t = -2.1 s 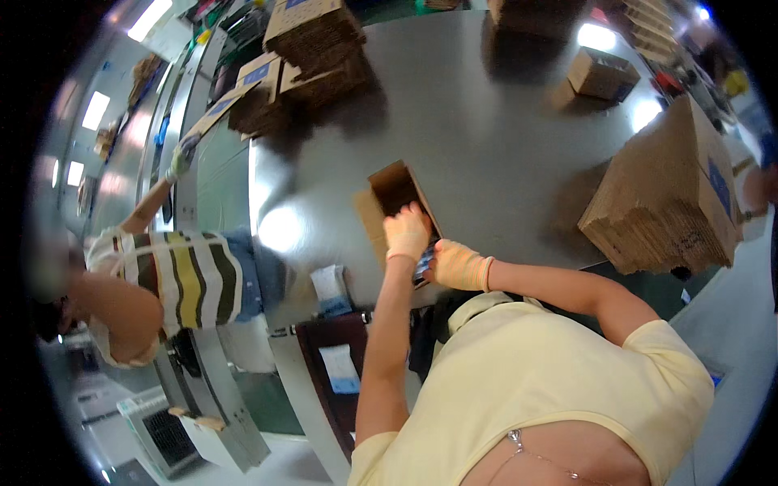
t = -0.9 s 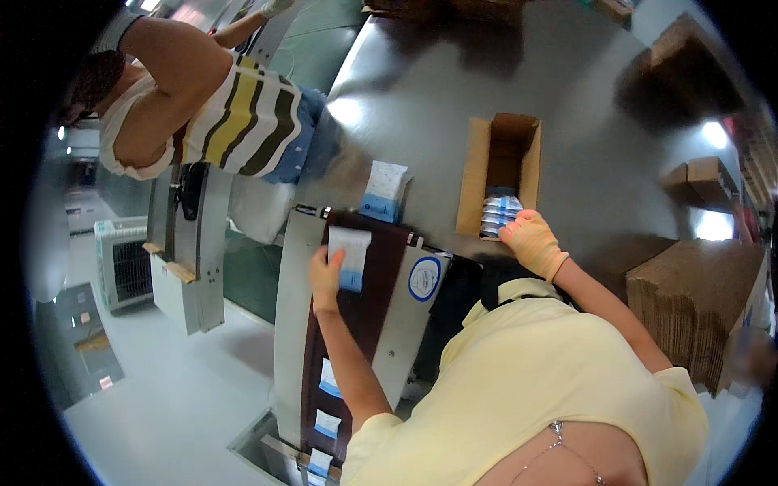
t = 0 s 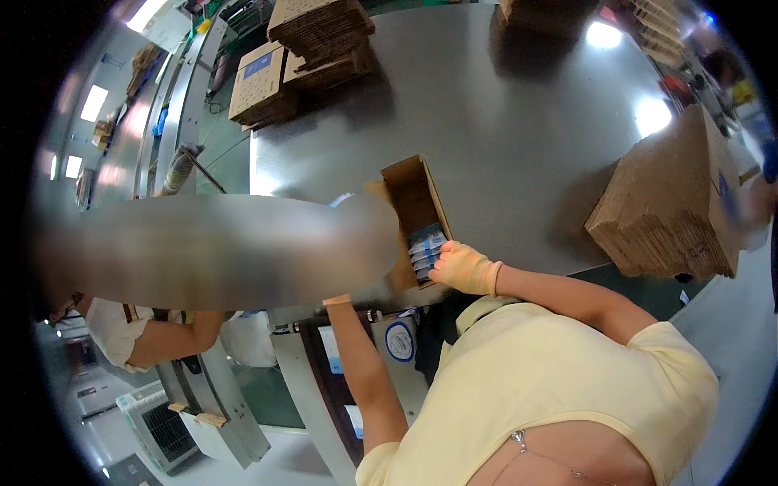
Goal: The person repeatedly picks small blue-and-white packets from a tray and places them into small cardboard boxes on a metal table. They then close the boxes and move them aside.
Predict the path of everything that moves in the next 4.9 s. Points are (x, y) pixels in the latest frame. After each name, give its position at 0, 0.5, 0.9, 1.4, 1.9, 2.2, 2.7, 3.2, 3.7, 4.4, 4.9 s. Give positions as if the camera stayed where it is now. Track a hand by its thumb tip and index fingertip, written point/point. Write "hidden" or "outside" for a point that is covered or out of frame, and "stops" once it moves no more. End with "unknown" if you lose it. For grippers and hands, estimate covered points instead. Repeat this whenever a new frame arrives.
small cardboard box: (413, 219) (417, 209) (416, 203) (423, 206) (427, 209) (428, 211) (419, 216) (419, 210) (440, 167) (666, 88) (666, 88)
bunch of blue-and-white packets: (427, 252) (427, 252) (427, 252) (427, 252) (427, 252) (427, 252) (427, 252) (427, 252) (447, 200) hidden hidden
bunch of blue-and-white packets: (345, 207) (423, 211) (432, 211) (429, 222) (429, 222) (429, 222) (429, 222) (429, 222) (449, 172) hidden hidden
bunch of blue-and-white packets: hidden hidden hidden (375, 475) (364, 422) (314, 316) (370, 253) (427, 186) (476, 135) hidden hidden
left hand: (348, 228)/(333, 216) (428, 230)/(404, 193) (441, 220)/(432, 210) (370, 343)/(355, 333) (367, 416)/(355, 416) (313, 303)/(310, 301) (376, 264)/(359, 252) (411, 214)/(385, 180) (349, 248)/(341, 240) (445, 245)/(443, 233) (504, 213)/(510, 199)
right hand: (447, 276)/(445, 276) (449, 273)/(447, 273) (444, 268)/(445, 265) (455, 263)/(451, 264) (458, 265)/(454, 266) (455, 266)/(452, 267) (452, 270)/(451, 271) (449, 271)/(445, 270) (447, 223)/(447, 221) (715, 178)/(728, 189) (724, 203)/(731, 228)

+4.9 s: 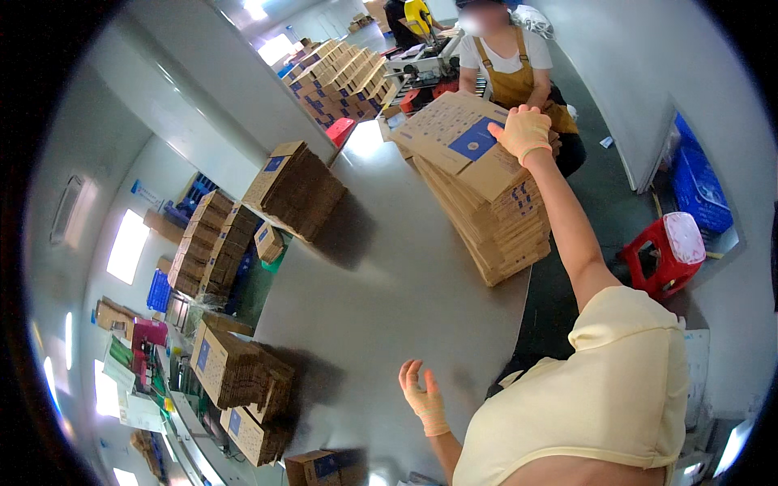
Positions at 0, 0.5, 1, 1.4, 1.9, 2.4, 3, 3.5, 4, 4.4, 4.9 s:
small cardboard box: (464, 139) (351, 303) (371, 343) (365, 343) (382, 397) (398, 409) (406, 413) (412, 404) (405, 425) stops
left hand: (427, 371)/(420, 362) (381, 345)/(380, 341) (445, 408)/(441, 405) (408, 382)/(403, 380) (349, 428)/(345, 431) (396, 441)/(374, 438) (428, 409)/(417, 403) (424, 418)/(427, 416) (413, 430)/(413, 431) (431, 414)/(402, 422) (474, 451)/(473, 453)
right hand: (490, 127)/(518, 118) (403, 316)/(397, 289) (440, 335)/(444, 327) (415, 329)/(416, 311) (416, 371)/(411, 363) (448, 388)/(411, 367) (430, 378)/(412, 361) (474, 402)/(472, 397) (471, 413)/(469, 412) (472, 409)/(471, 404) (472, 408)/(467, 405)

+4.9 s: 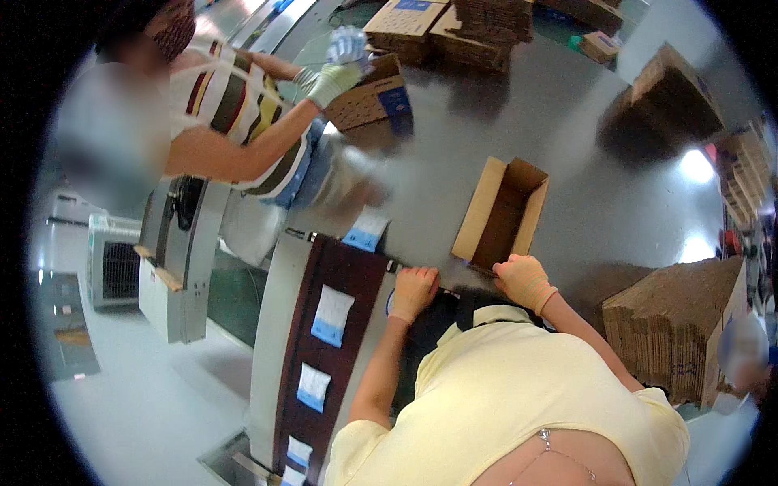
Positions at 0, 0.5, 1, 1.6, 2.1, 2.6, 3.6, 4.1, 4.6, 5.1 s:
small cardboard box: (502, 216) (498, 215) (499, 213) (498, 213) (497, 208) (497, 211) (487, 212) (484, 216) (484, 204) (490, 199)
bunch of blue-and-white packets: hidden hidden hidden hidden hidden hidden hidden (299, 420) (317, 355) (375, 217)
left hand: (434, 279)/(430, 278) (435, 274)/(433, 273) (436, 275)/(434, 271) (437, 276)/(434, 276) (438, 276)/(435, 273) (437, 276)/(434, 274) (438, 276)/(436, 273) (347, 310)/(344, 299) (313, 359)/(304, 353) (375, 226)/(365, 219)
right hand: (499, 282)/(502, 277) (497, 277)/(503, 269) (497, 276)/(501, 267) (498, 274)/(503, 265) (497, 272)/(502, 263) (495, 270)/(495, 260) (493, 273)/(496, 262) (495, 271)/(496, 258) (493, 275)/(494, 265) (488, 275)/(491, 269)

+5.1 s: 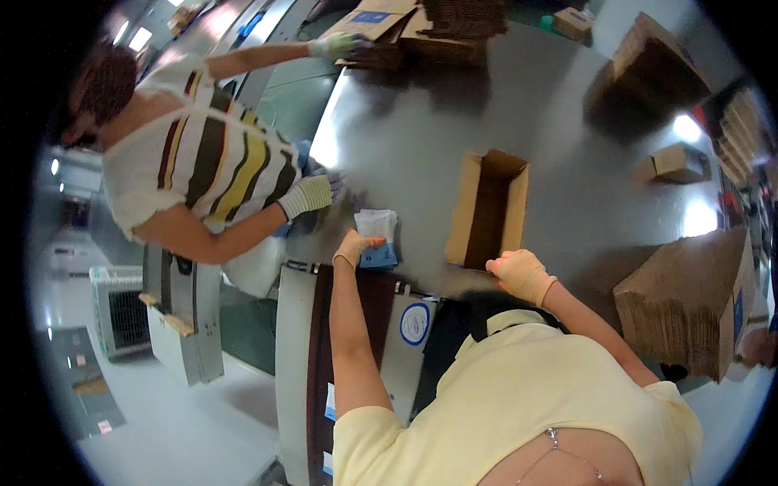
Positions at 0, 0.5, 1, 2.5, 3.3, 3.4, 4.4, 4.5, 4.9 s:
small cardboard box: (489, 211) (482, 211) (470, 199) (497, 203) (489, 212) (490, 212) (485, 204) stops
bunch of blue-and-white packets: (376, 238) (435, 217) (492, 237) (482, 251) (484, 247) (486, 245) (499, 252) (490, 253) (484, 259)
bunch of blue-and-white packets: hidden hidden hidden (336, 408) (384, 241) (395, 238) (510, 212) (498, 219) (500, 224)
left hand: (375, 243)/(364, 237) (418, 232)/(411, 212) (472, 248)/(464, 217) (342, 356)/(334, 346) (385, 242)/(380, 233) (394, 239)/(388, 230) (498, 230)/(510, 179) (492, 216)/(503, 185) (499, 236)/(499, 210)
right hand: (495, 281)/(497, 275) (491, 278)/(491, 272) (479, 277)/(479, 273) (494, 271)/(494, 265) (490, 277)/(487, 273) (491, 277)/(489, 273) (486, 275)/(483, 270) (484, 274)/(481, 269) (491, 267)/(488, 261)

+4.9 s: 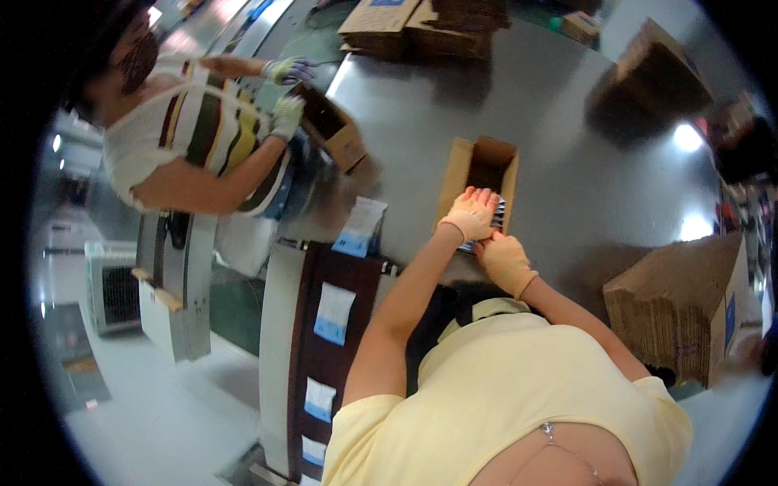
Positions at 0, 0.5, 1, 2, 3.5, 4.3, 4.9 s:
small cardboard box: (480, 192) (492, 188) (488, 194) (465, 198) (719, 208) stops
small cardboard box: hidden hidden hidden hidden (720, 295) (556, 154) (526, 185)
bunch of blue-and-white packets: hidden (313, 408) (315, 272) (465, 148) hidden hidden hidden
left hand: (491, 224)/(493, 199) (314, 359)/(309, 351) (310, 272)/(303, 273) (458, 174)/(445, 139) (569, 252)/(581, 246) (517, 172)/(490, 155) (472, 206)/(493, 209)
right hand: (481, 254)/(479, 248) (488, 257)/(488, 251) (486, 258)/(486, 253) (476, 262)/(473, 257) (721, 329)/(717, 352) (588, 202)/(619, 196) (527, 254)/(540, 210)

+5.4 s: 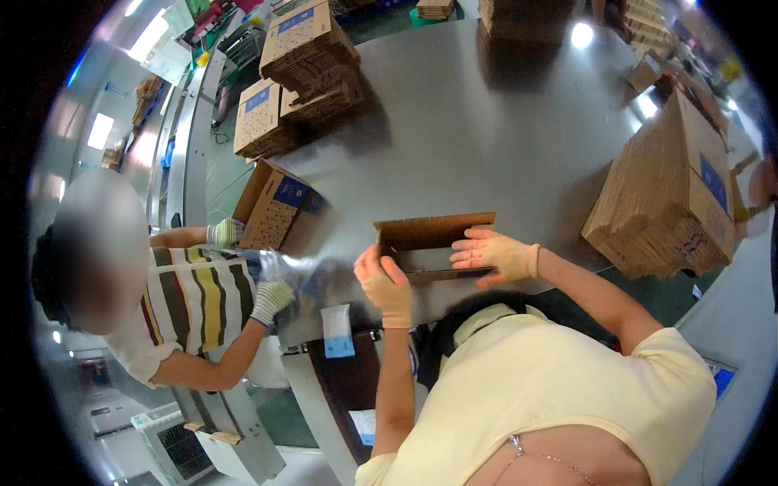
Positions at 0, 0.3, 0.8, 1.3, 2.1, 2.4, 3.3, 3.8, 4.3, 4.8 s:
small cardboard box: (435, 247) (440, 246) (433, 230) (419, 243) (426, 240) (428, 239) (424, 233) stops
left hand: (387, 258)/(379, 253) (430, 256)/(421, 250) (407, 245)/(415, 245) (403, 248)/(395, 253) (415, 253)/(396, 237) (415, 307)/(411, 305) (419, 308)/(415, 306) stops
right hand: (478, 278)/(457, 268) (479, 254)/(459, 249) (497, 270)/(482, 259) (459, 296)/(459, 295) (465, 290)/(466, 287) (466, 288)/(466, 285) (458, 287)/(457, 280) stops

